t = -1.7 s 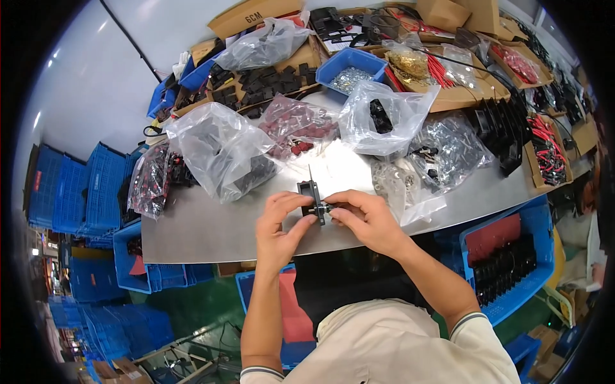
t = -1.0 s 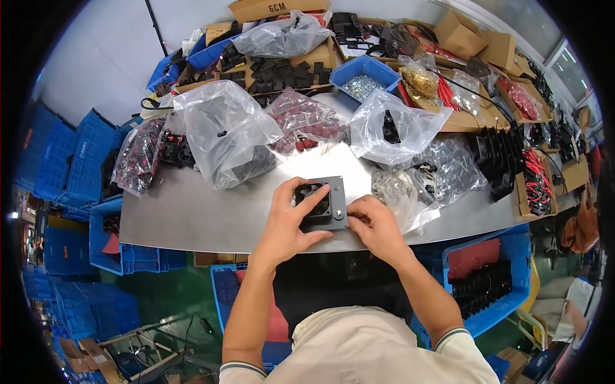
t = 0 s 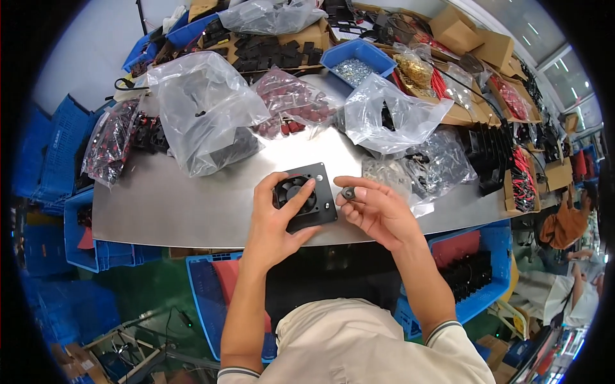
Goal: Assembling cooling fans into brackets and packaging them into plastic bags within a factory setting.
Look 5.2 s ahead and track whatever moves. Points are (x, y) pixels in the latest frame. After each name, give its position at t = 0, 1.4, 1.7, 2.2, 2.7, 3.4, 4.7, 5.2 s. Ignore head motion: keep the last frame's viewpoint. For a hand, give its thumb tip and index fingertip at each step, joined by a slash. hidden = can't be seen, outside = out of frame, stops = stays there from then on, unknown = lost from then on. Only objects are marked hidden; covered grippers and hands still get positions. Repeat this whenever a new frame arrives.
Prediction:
small black ring washer: (348, 193) (348, 196) (330, 206) (331, 206) (321, 207) (328, 204) hidden hidden
right hand: (360, 190)/(341, 182) (354, 201)/(346, 187) (337, 214)/(333, 200) (338, 215)/(337, 200) (391, 227)/(383, 216) (404, 187)/(404, 185) (342, 202)/(337, 198) (336, 203)/(332, 199)

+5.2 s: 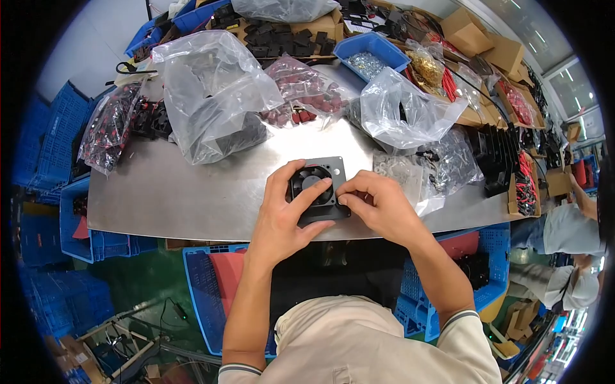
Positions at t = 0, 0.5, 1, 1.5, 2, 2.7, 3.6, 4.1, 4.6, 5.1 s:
black cooling fan on bracket: (318, 190) (319, 189) (319, 186) (318, 191) (310, 188) (310, 187) (323, 186) (320, 184) (325, 176) (324, 175)
large clear bag of dark parts: (214, 96) (214, 96) (214, 96) (214, 96) (214, 96) (214, 96) (214, 96) (202, 108) (208, 115) (202, 111)
left hand: (324, 224)/(327, 182) (327, 224)/(326, 182) (327, 222)/(327, 180) (325, 228)/(326, 187) (318, 226)/(314, 181) (317, 222)/(311, 179) (334, 216)/(327, 174) (221, 154)/(215, 127) (220, 164)/(200, 128) (204, 191)/(202, 182)
right hand: (346, 198)/(342, 193) (348, 196)/(343, 193) (349, 198)/(347, 190) (347, 210)/(347, 201) (337, 210)/(340, 200) (348, 216)/(347, 199) (421, 197)/(418, 182) (332, 219)/(325, 194) (333, 217)/(330, 186) (408, 220)/(429, 202)

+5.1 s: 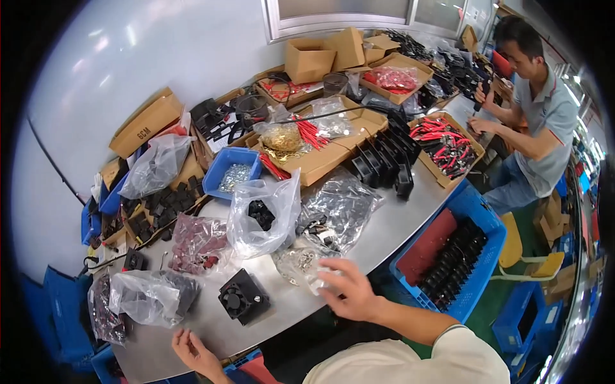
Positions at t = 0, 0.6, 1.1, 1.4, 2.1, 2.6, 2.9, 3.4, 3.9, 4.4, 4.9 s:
left hand: (189, 336)/(184, 330) (195, 337)/(192, 333) (194, 332)/(192, 330) (199, 332)/(197, 330) (222, 343)/(217, 341) (230, 350)/(224, 347) outside outside outside outside outside
right hand: (320, 291)/(318, 275) (338, 262)/(338, 253) (340, 256)/(339, 248) (343, 259)/(340, 251) (356, 261)/(357, 243) (345, 238)/(346, 223) (349, 226)/(350, 208) outside outside outside outside

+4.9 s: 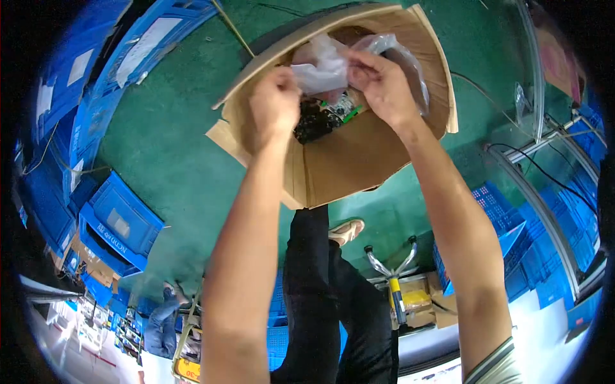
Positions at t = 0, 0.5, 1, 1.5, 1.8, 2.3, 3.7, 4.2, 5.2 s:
clear bag of pinkish parts: (320, 69) (307, 70) (327, 77) (311, 76) (308, 67) (316, 80) hidden hidden hidden
open clear bag of red parts: (396, 65) (380, 77) (392, 73) (369, 65) (382, 74) (382, 74) hidden hidden hidden
left hand: (295, 82)/(292, 75) (309, 91)/(293, 88) (334, 127)/(334, 103) (300, 117)/(303, 91) (303, 80)/(297, 71) (317, 133)/(328, 116) (477, 245)/(482, 226) (412, 368)/(413, 362) (429, 357)/(450, 350)
right hand: (350, 75)/(344, 61) (370, 126)/(366, 98) (363, 77)/(365, 75) (387, 62)/(388, 59) (424, 174)/(423, 170) (378, 263)/(379, 259) (367, 378)/(368, 373) (312, 371)/(310, 366) (345, 372)/(342, 368)

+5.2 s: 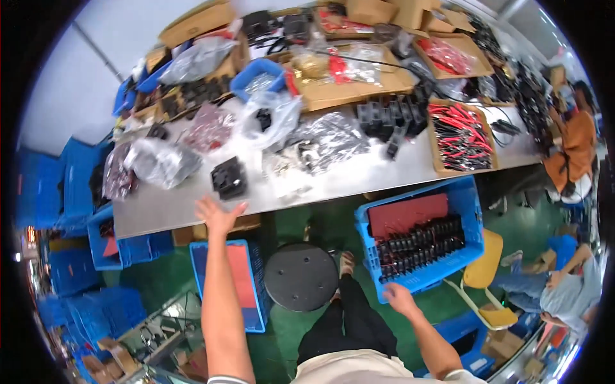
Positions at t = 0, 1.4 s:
left hand: (245, 207)/(204, 199) (246, 224)/(203, 211)
right hand: (384, 293)/(386, 286) (271, 136)/(273, 121)

